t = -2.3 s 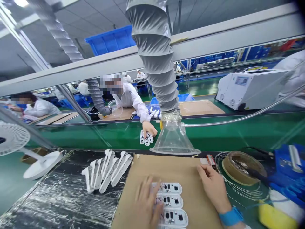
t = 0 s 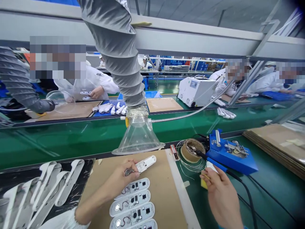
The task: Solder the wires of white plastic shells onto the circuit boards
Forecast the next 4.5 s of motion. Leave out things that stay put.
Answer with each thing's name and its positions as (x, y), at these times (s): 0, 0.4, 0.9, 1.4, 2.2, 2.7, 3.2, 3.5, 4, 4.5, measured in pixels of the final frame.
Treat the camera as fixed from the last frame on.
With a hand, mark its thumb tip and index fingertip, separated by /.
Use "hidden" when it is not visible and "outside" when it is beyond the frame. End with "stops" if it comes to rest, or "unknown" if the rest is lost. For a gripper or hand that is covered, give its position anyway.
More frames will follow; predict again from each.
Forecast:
blue soldering iron: (215, 163) (216, 162) (184, 181) (182, 181) (190, 178) (230, 166) (227, 167) (194, 179) (184, 187) (183, 189)
white plastic shell with wires: (142, 165) (146, 165) (140, 171) (142, 166) (143, 165) (144, 168) (144, 171) (144, 174) (147, 168) (147, 168)
left hand: (139, 172)/(135, 176) (139, 173)/(141, 178) (137, 176)/(141, 182) (138, 179)/(141, 182) (138, 180)/(140, 185) unknown
right hand: (207, 167)/(210, 164) (208, 156)/(208, 155) (175, 173)/(175, 178) (172, 173)/(173, 179) (184, 171)/(183, 174) (230, 161)/(226, 161) (224, 161)/(218, 160) (191, 171)/(187, 174) (177, 179)/(174, 182) (175, 181)/(173, 185)

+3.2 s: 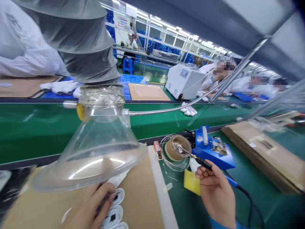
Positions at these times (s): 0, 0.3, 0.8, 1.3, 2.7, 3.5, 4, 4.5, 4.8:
blue soldering iron: (212, 169) (178, 188) (165, 196) (164, 198) (162, 197) (164, 198) (164, 200) (164, 202) (162, 205)
white plastic shell with wires: (117, 179) (116, 183) (121, 175) (121, 176) (120, 178) (117, 178) (110, 187) (110, 190) (110, 192)
left hand: (111, 195)/(112, 197) (108, 198)/(112, 202) (109, 200)/(115, 204) (112, 199)/(117, 200) (113, 199)/(117, 203) (98, 210)/(106, 209) (98, 211)/(105, 213) (103, 207)/(105, 217) (102, 209)/(105, 217)
right hand: (213, 164)/(205, 162) (178, 182)/(172, 182) (159, 190)/(155, 192) (157, 193)/(153, 195) (155, 191)/(152, 194) (160, 191)/(155, 195) (160, 194)/(155, 196) (159, 196)/(154, 198) (156, 199)/(152, 201)

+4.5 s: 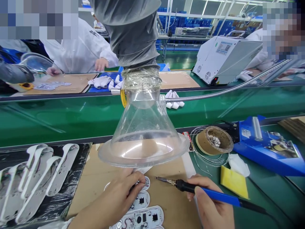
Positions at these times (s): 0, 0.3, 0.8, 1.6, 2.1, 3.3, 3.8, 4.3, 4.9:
blue soldering iron: (200, 190) (198, 193) (193, 197) (190, 199) (193, 197) (197, 193) (197, 192) (202, 195) (200, 195)
left hand: (141, 180)/(143, 189) (139, 182)/(142, 188) (139, 183)/(142, 189) (139, 184)/(141, 190) (140, 184)/(141, 191) (138, 187)/(143, 193) (137, 183)/(140, 192) stops
right hand: (194, 184)/(188, 184) (191, 186)/(185, 186) (185, 190)/(180, 192) (182, 192)/(178, 193) (186, 189)/(181, 189) (191, 185)/(185, 184) (192, 185)/(186, 184) (200, 189)/(194, 188) (197, 188)/(191, 186)

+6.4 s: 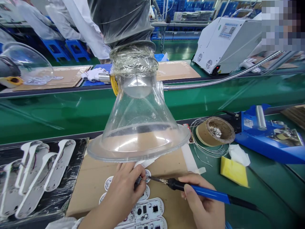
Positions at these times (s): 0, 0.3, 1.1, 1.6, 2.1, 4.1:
blue soldering iron: (192, 189) (194, 188) (192, 187) (190, 186) (193, 187) (184, 178)
white plastic shell with wires: (144, 164) (144, 163) (144, 163) (144, 163) (144, 163) outside
white plastic shell with wires: (60, 165) (60, 165) (60, 165) (60, 165) (60, 165) (127, 178)
left hand: (138, 176)/(143, 181) (138, 176)/(143, 180) (139, 175)/(142, 181) (140, 175)/(142, 182) (139, 176)/(141, 182) (103, 157)/(113, 160)
right hand: (183, 180)/(178, 183) (186, 181)/(181, 182) (184, 179)/(179, 180) (182, 179)/(177, 180) (184, 180)/(179, 181) (175, 176)/(169, 160)

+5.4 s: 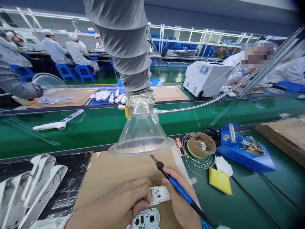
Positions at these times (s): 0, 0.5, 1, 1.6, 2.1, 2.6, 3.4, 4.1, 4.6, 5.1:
blue soldering iron: (174, 183) (190, 185) (188, 195) (186, 208) (186, 207) (185, 208) (189, 207) (191, 210) (188, 213) (187, 213)
white plastic shell with wires: (153, 195) (147, 182) (146, 185) (146, 184) (146, 184) (146, 184) (145, 183) (146, 185) stops
left hand: (147, 201)/(145, 211) (135, 193)/(140, 201) (133, 198)/(141, 205) (132, 199)/(141, 205) (134, 198)/(141, 205) (132, 199)/(141, 205) (131, 205)/(142, 205) (135, 203)/(140, 210) stops
right hand: (165, 179)/(161, 171) (181, 182)/(180, 173) unknown

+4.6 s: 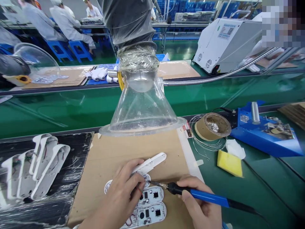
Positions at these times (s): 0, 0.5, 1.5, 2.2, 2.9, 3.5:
left hand: (136, 181)/(141, 188) (135, 181)/(142, 188) (135, 186)/(143, 184) (139, 181)/(142, 188) (142, 179)/(144, 186) (142, 179)/(143, 185)
right hand: (180, 186)/(177, 187) (180, 186)/(177, 187) (186, 186)/(182, 186) (185, 186)/(182, 185) (183, 190)/(179, 191) (184, 193)/(181, 190)

